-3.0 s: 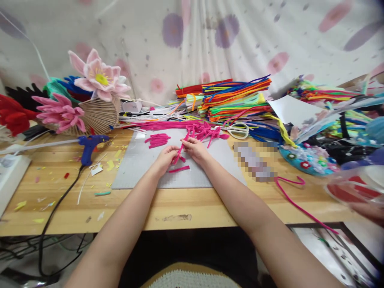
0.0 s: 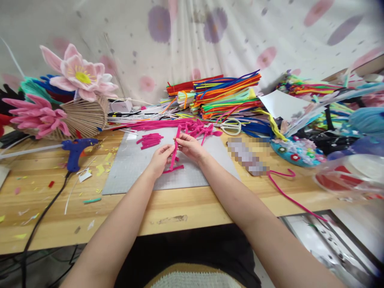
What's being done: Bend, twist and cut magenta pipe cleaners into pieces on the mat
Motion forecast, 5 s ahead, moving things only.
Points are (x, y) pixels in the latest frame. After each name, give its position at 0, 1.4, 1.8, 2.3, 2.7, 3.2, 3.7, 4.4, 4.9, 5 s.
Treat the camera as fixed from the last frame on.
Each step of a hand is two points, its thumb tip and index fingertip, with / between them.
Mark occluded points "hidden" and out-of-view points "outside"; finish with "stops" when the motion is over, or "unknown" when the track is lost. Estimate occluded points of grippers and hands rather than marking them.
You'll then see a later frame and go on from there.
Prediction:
magenta pipe cleaner: (176, 146) (178, 145) (176, 140) (170, 141) (164, 141) (165, 145) (161, 146) (157, 142) (150, 146) (151, 147)
left hand: (177, 147)/(177, 149) (179, 147)/(178, 151) (179, 140)/(176, 146) (174, 139)/(171, 144) (169, 143)/(166, 145) (168, 144)/(166, 145) (162, 142)/(158, 146) (155, 137)/(154, 138) (148, 137)/(148, 140) (147, 138)/(146, 140)
right hand: (176, 140)/(178, 140) (176, 135)/(176, 135) (174, 126)/(175, 126) (170, 124)/(171, 124) (165, 137)/(165, 132) (166, 149)/(171, 142) (161, 149)/(165, 150) (159, 147)/(158, 149) (152, 151)/(155, 157) (152, 153)/(155, 159)

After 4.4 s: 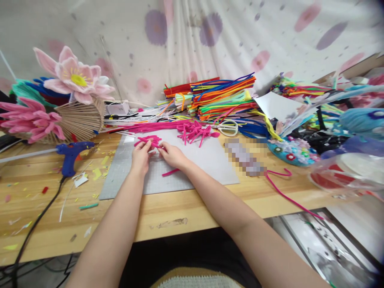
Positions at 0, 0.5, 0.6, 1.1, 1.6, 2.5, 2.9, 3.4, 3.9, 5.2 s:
magenta pipe cleaner: (155, 145) (148, 149) (149, 149) (156, 149) (158, 149) (163, 146) (163, 147) (165, 147) (164, 145) (174, 140)
left hand: (153, 139)/(152, 140) (146, 139)/(146, 142) (145, 140)/(144, 143) (159, 143)/(157, 146) (161, 144)/(158, 148) (163, 150)/(164, 151) (162, 149)/(163, 149) (167, 149)/(169, 150) (165, 144)/(167, 148) (157, 144)/(166, 145)
right hand: (158, 149)/(157, 151) (150, 154)/(153, 160) (150, 155)/(153, 161) (154, 151)/(155, 160) (156, 151)/(159, 161) (165, 142)/(164, 145) (162, 144)/(166, 147) (165, 142)/(170, 146) (165, 143)/(169, 146) (175, 134)/(178, 137)

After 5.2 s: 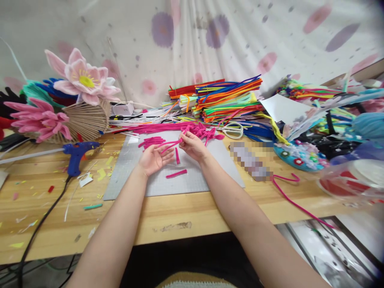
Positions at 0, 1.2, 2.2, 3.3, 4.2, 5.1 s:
magenta pipe cleaner: (179, 142) (175, 148) (162, 149) (174, 145) stops
left hand: (162, 145)/(170, 146) (174, 148)/(175, 150) (160, 142)/(161, 143) (176, 146)/(173, 151) (168, 151)/(167, 149) (170, 149)/(171, 151)
right hand: (181, 136)/(183, 139) (177, 141)/(178, 142) (168, 148)/(165, 147) (171, 139)/(180, 145) (168, 146)/(171, 145) (171, 141)/(176, 134)

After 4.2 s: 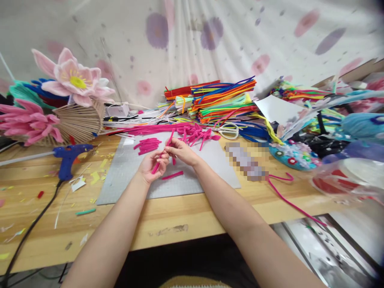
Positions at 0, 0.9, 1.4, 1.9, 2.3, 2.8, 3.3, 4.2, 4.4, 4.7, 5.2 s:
magenta pipe cleaner: (166, 150) (166, 147) (166, 150) (169, 153) (170, 153) (160, 147) (161, 146) (171, 157) (171, 160) (172, 162) (168, 159)
left hand: (163, 153)/(163, 151) (166, 151)/(167, 153) (165, 153)/(165, 152) (171, 154)/(168, 157) (169, 158)/(169, 161) (161, 147)/(158, 147) (160, 144)/(161, 145) (168, 157)/(170, 157) (168, 160)/(168, 162) (172, 164)/(171, 165) (168, 157)/(164, 154)
right hand: (163, 149)/(166, 147) (167, 143)/(172, 136) (165, 149)/(168, 149) (167, 151)/(172, 152) (168, 153)/(173, 154) (160, 150)/(162, 154) (160, 149)/(163, 153) (172, 157)/(174, 161) (174, 160)/(175, 164) (175, 164)/(177, 167) (171, 161)/(174, 165)

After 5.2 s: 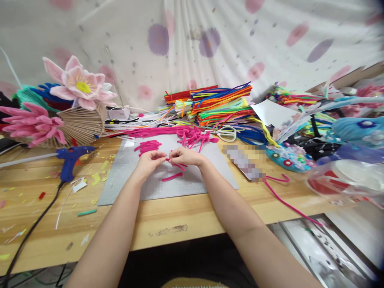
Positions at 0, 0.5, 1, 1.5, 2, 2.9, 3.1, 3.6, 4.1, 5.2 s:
magenta pipe cleaner: (169, 160) (166, 159) (165, 158) (166, 156) (164, 154) (163, 153) (163, 154) stops
left hand: (168, 159)/(165, 156) (162, 157)/(163, 160) (163, 158)/(164, 160) (166, 155)/(162, 158) (163, 152)/(159, 155) (162, 149)/(164, 151) (164, 149)/(166, 151) (164, 148)/(164, 152) (159, 145)/(158, 152) (162, 148)/(160, 153)
right hand: (171, 162)/(174, 166) (166, 160)/(167, 163) (166, 158)/(165, 160) (168, 156)/(169, 161) (164, 155)/(165, 160) (165, 154)/(168, 159) (165, 154)/(166, 159) (162, 153)/(165, 159) (157, 152)/(159, 160) (160, 155)/(162, 162)

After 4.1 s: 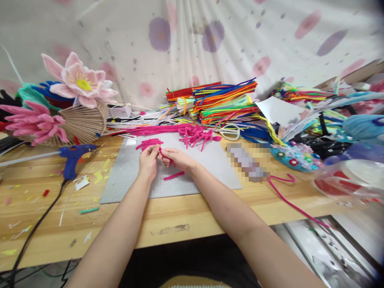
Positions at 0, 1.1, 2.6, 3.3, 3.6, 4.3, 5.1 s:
magenta pipe cleaner: (163, 154) (163, 154) (171, 149) (165, 150) (162, 153) (164, 155) (161, 153)
left hand: (160, 144)/(159, 150) (164, 147)/(162, 151) (170, 154)/(168, 160) (163, 147)/(162, 149) (161, 145)/(161, 145) (165, 150)/(160, 149) (159, 146)/(158, 145)
right hand: (159, 151)/(161, 159) (162, 154)/(164, 161) (166, 147)/(172, 151) (166, 148)/(168, 150) (163, 154)/(166, 160) (165, 152)/(166, 155) (159, 154)/(162, 162)

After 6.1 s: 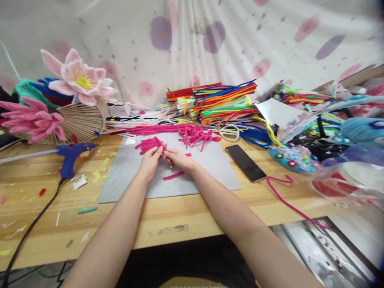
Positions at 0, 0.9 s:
magenta pipe cleaner: (162, 146) (172, 151)
left hand: (165, 146)/(168, 145) (175, 154)/(171, 161)
right hand: (161, 151)/(164, 158) (169, 143)/(171, 147)

